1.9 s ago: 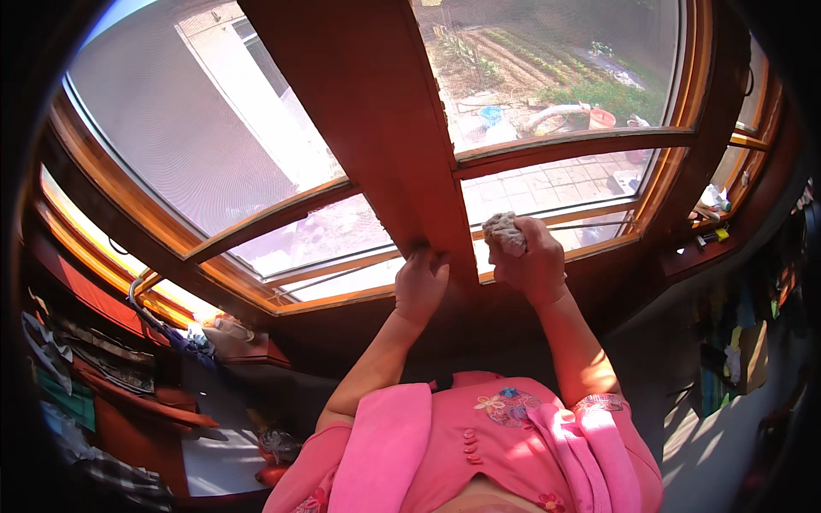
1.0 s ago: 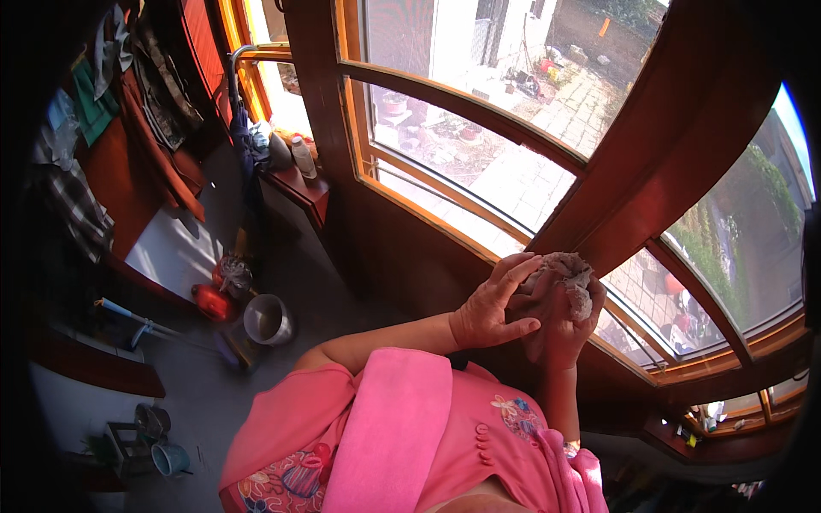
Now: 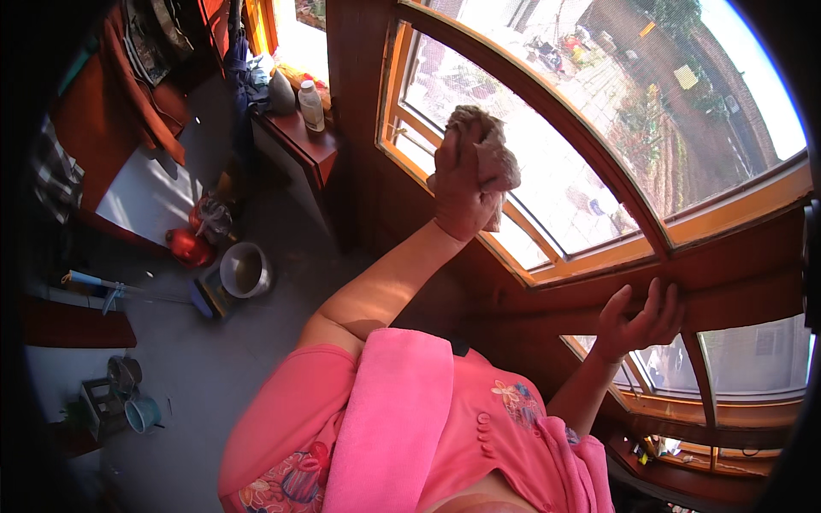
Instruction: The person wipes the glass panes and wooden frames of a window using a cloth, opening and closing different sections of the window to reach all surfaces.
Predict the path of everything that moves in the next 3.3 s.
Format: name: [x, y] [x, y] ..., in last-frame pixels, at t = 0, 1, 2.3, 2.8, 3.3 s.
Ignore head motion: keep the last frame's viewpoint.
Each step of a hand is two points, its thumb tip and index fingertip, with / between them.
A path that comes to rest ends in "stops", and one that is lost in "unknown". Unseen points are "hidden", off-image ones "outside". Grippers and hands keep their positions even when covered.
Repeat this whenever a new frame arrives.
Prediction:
crumpled gray cleaning cloth: [485, 156] [464, 122] [588, 237] stops
left hand: [497, 175]/[484, 132] [474, 137]/[465, 84] [590, 255]/[622, 246] [597, 252]/[630, 244] [593, 253]/[623, 243]
right hand: [633, 286]/[658, 278] [627, 284]/[648, 275] [619, 294]/[636, 277] [618, 297]/[633, 279] [615, 300]/[630, 283]

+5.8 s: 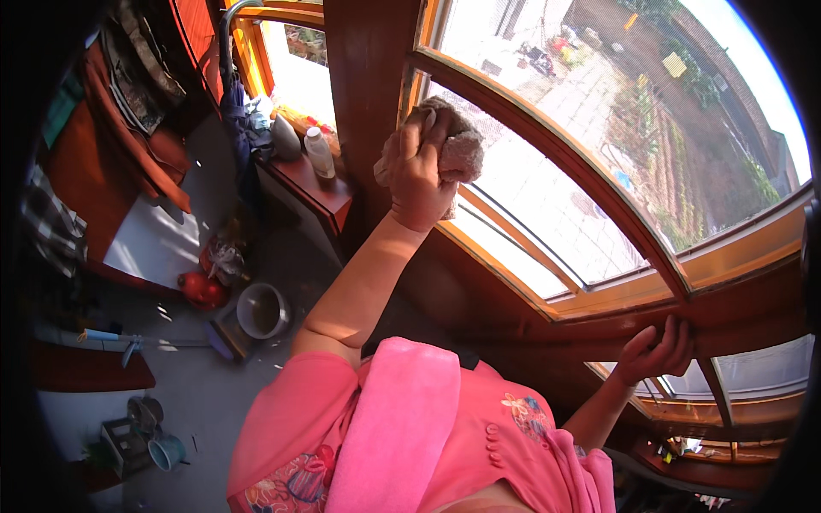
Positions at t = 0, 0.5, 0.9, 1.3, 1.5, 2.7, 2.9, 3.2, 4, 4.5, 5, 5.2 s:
crumpled gray cleaning cloth: [440, 149] [496, 200] [471, 167] [488, 178] [559, 245] [536, 289] [501, 285] [477, 232] [438, 198] [449, 177] [451, 157] [447, 131]
left hand: [456, 165]/[452, 120] [507, 219]/[510, 173] [480, 180]/[463, 130] [496, 195]/[500, 153] [558, 258]/[578, 224] [549, 303]/[564, 286] [518, 299]/[524, 280] [486, 239]/[481, 206] [443, 208]/[422, 169] [449, 186]/[434, 142] [459, 171]/[437, 124] [449, 144]/[429, 94]
right hand: [660, 328]/[676, 315] [655, 328]/[671, 314] [647, 328]/[665, 314] [640, 328]/[655, 314] [638, 326]/[653, 314] [646, 348]/[657, 326] [648, 348]/[660, 325] [648, 344]/[661, 321] [655, 333]/[671, 317] stops

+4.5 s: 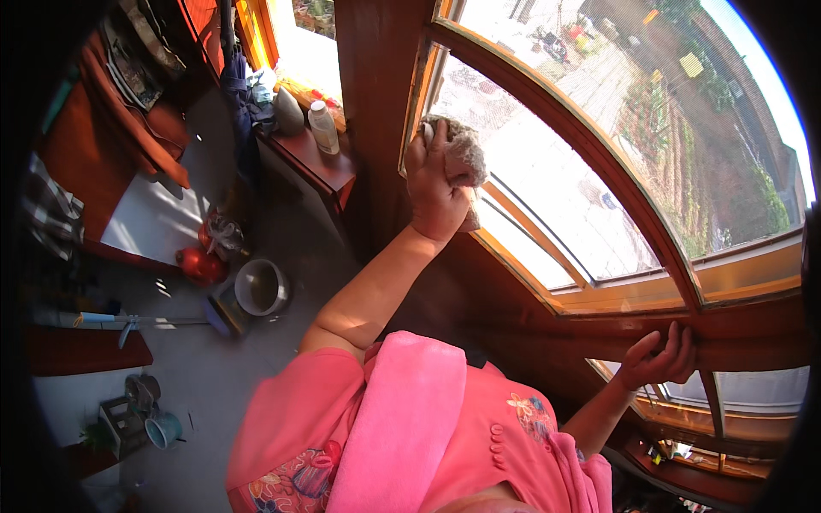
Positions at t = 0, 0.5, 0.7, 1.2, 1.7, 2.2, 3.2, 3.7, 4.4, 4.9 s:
crumpled gray cleaning cloth: [457, 158] [460, 136] [457, 109] [489, 133] [514, 170] [545, 196] [615, 283] [609, 287] [569, 278] [550, 261]
left hand: [456, 167]/[443, 120] [468, 152]/[447, 102] [459, 123]/[439, 69] [494, 150]/[484, 99] [523, 186]/[522, 136] [552, 215]/[575, 180] [617, 304]/[640, 300] [603, 304]/[631, 299] [564, 294]/[595, 271] [552, 273]/[578, 255]
right hand: [662, 332]/[678, 321] [659, 330]/[676, 319] [658, 330]/[674, 318] [653, 329]/[672, 319] [650, 323]/[668, 313] [647, 325]/[662, 315] [645, 337]/[657, 321] [643, 341]/[656, 323] [637, 349]/[651, 329] [640, 356]/[652, 331]

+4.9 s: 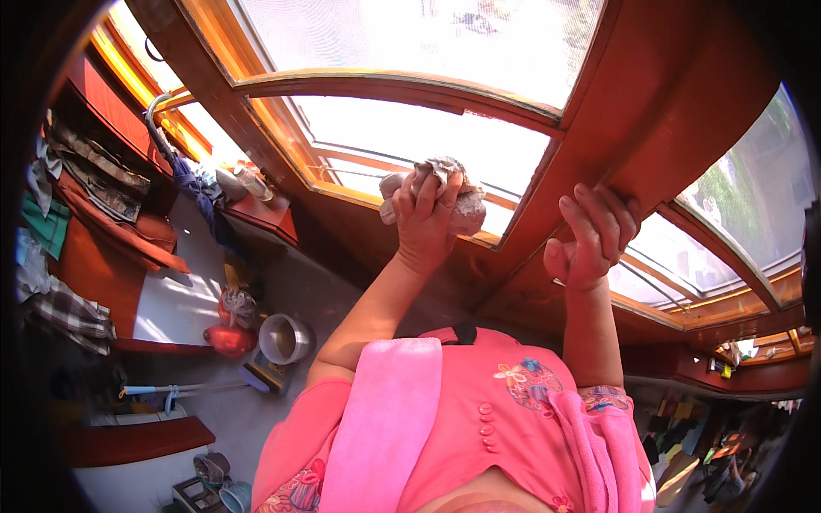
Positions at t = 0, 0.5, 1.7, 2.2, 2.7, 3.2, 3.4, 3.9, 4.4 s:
crumpled gray cleaning cloth: [439, 195] [427, 186] [361, 164] [351, 176] [374, 196] [378, 201] [348, 192] [350, 190] [334, 169]
left hand: [455, 206]/[458, 175] [441, 196]/[446, 166] [379, 166]/[334, 138] [370, 174]/[322, 160] [381, 191]/[348, 179] [382, 196]/[359, 185] [357, 186]/[339, 178] [360, 186]/[343, 176] [344, 180]/[305, 153]
right hand: [557, 235]/[561, 201] [561, 237]/[567, 201] [578, 233]/[588, 190] [577, 226]/[587, 188] [584, 219]/[596, 185] [582, 214]/[602, 181] [581, 213]/[600, 181] [578, 213]/[595, 180] [575, 213]/[592, 178]

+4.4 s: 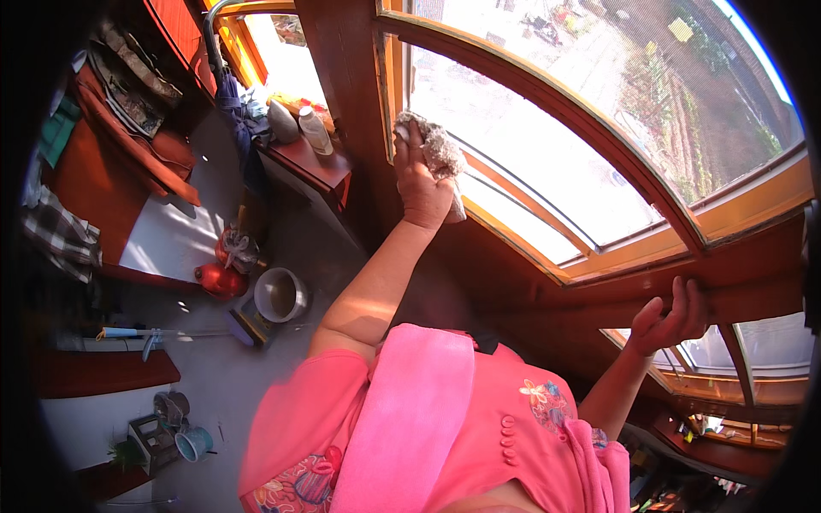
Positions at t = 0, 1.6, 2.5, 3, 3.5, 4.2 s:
crumpled gray cleaning cloth: [434, 151] [532, 227] [523, 238] [516, 247] [497, 246] [505, 245]
left hand: [438, 166]/[409, 122] [533, 241]/[561, 231] [527, 251]/[553, 235] [516, 254]/[540, 236] [507, 255]/[528, 238] [513, 257]/[534, 236]
right hand: [664, 299]/[683, 275] [654, 471]/[692, 483] [652, 301]/[678, 290] [657, 312]/[681, 298] unknown

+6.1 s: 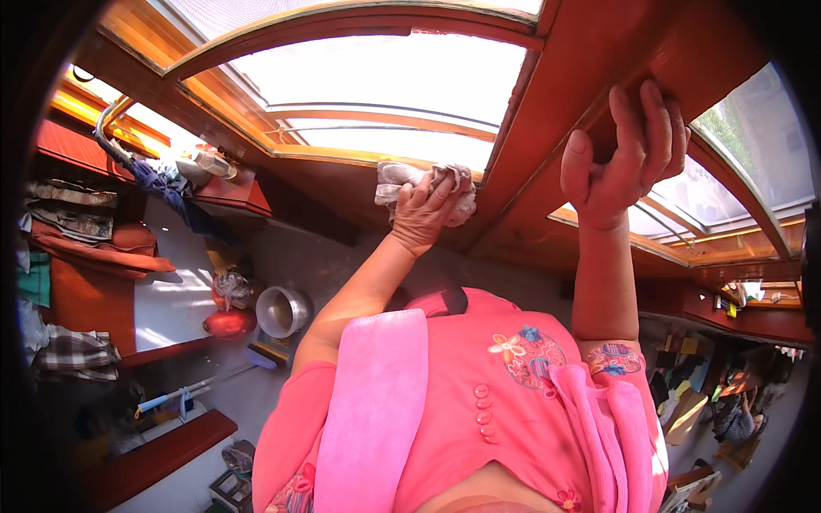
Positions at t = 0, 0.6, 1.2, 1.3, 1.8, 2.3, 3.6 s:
crumpled gray cleaning cloth: [430, 190] [372, 107] [358, 128] [363, 145] [336, 129] [364, 115] hidden
left hand: [453, 195]/[468, 175] [401, 124]/[390, 85] [380, 135]/[367, 98] [383, 147]/[374, 113] [362, 135]/[340, 98] [394, 122]/[395, 90] unknown
right hand: [585, 125]/[616, 85] [598, 133]/[626, 95] [601, 133]/[636, 96] [601, 132]/[638, 97] [608, 133]/[649, 104] [605, 131]/[642, 103] [575, 124]/[600, 97]

